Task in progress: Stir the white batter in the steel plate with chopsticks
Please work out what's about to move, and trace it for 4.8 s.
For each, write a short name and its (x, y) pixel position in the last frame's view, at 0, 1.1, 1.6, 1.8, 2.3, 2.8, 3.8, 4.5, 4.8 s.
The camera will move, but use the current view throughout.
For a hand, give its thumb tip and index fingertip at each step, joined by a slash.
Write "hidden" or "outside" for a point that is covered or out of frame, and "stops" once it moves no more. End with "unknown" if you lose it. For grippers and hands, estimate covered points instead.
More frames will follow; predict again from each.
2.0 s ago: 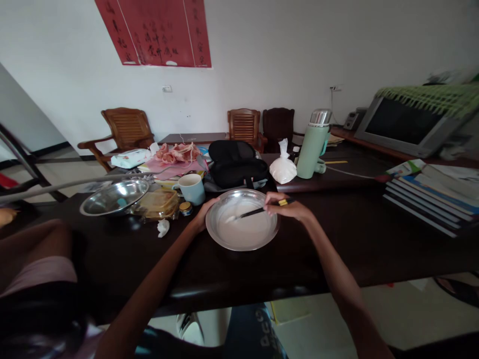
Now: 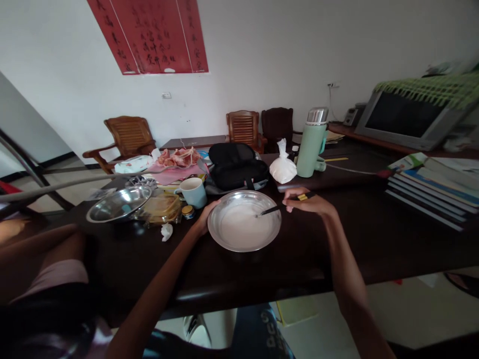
black chopsticks with gold bands: (283, 205) (283, 209) (268, 220) (285, 205) (271, 220) (269, 209) (266, 219) (276, 216) (284, 206)

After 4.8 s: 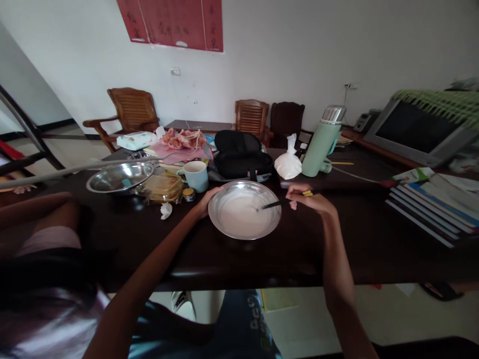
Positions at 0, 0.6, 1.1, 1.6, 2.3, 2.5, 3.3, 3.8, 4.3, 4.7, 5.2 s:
black chopsticks with gold bands: (285, 200) (264, 202) (287, 202) (273, 213) (277, 215) (280, 199) (281, 213) (270, 201) (284, 206) (280, 208) (272, 203)
right hand: (277, 198)/(282, 202) (269, 200)/(273, 205) (278, 201)/(280, 205) (274, 208)/(275, 211) (276, 211)/(276, 212) (274, 204)/(276, 206) (275, 208)/(276, 210) (274, 202)/(275, 205) (278, 203)/(280, 207) (277, 204)/(277, 208) (277, 202)/(276, 205)

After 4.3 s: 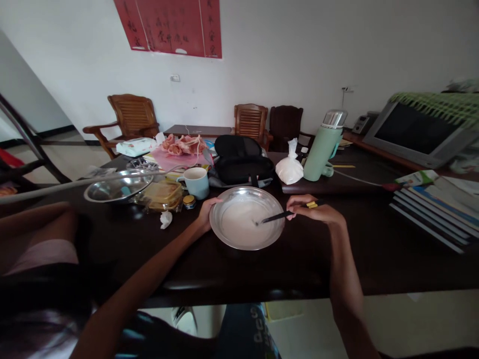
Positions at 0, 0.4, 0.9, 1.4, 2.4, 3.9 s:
black chopsticks with gold bands: (288, 213) (285, 215) (276, 210) (285, 216) (271, 219) (288, 207)
right hand: (283, 210)/(284, 214) (281, 211)/(281, 215) (281, 209)/(280, 212) (280, 211)/(279, 215) (278, 214)/(277, 216) (278, 209)/(274, 211)

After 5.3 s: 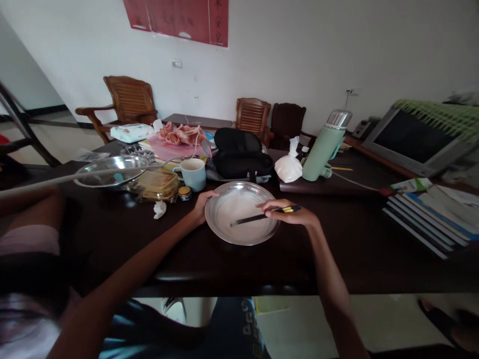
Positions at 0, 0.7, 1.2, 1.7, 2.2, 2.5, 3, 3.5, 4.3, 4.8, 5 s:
black chopsticks with gold bands: (266, 215) (269, 215) (282, 200) (281, 210) (272, 206) (265, 210) (286, 207) (266, 214) (275, 201) (286, 207) (267, 209)

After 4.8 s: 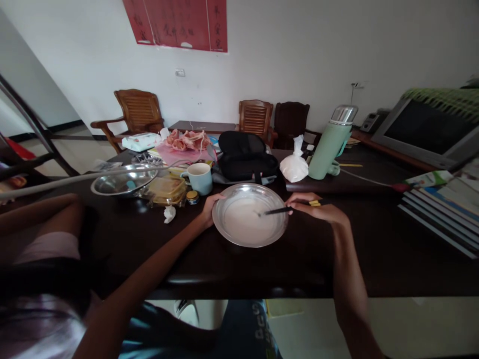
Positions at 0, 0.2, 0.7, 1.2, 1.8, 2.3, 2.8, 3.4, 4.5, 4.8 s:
black chopsticks with gold bands: (292, 208) (272, 211) (295, 209) (274, 216) (290, 213) (271, 210) (291, 208) (285, 203) (294, 206) (286, 203)

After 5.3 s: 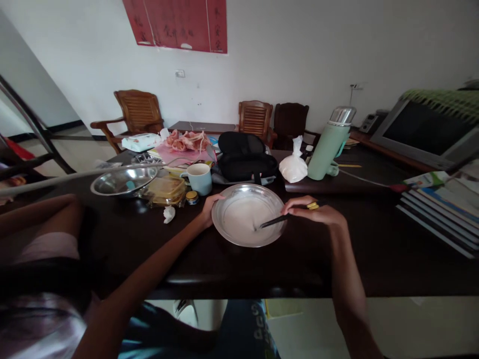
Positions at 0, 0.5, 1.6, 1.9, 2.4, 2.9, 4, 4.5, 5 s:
black chopsticks with gold bands: (288, 216) (278, 209) (285, 204) (279, 204) (288, 214) (272, 209) (276, 205) (285, 210) (268, 209)
right hand: (283, 210)/(278, 214) (282, 208)/(277, 211) (281, 203)/(277, 207) (278, 203)/(274, 206) (280, 206)/(277, 211) (277, 203)/(273, 208) stops

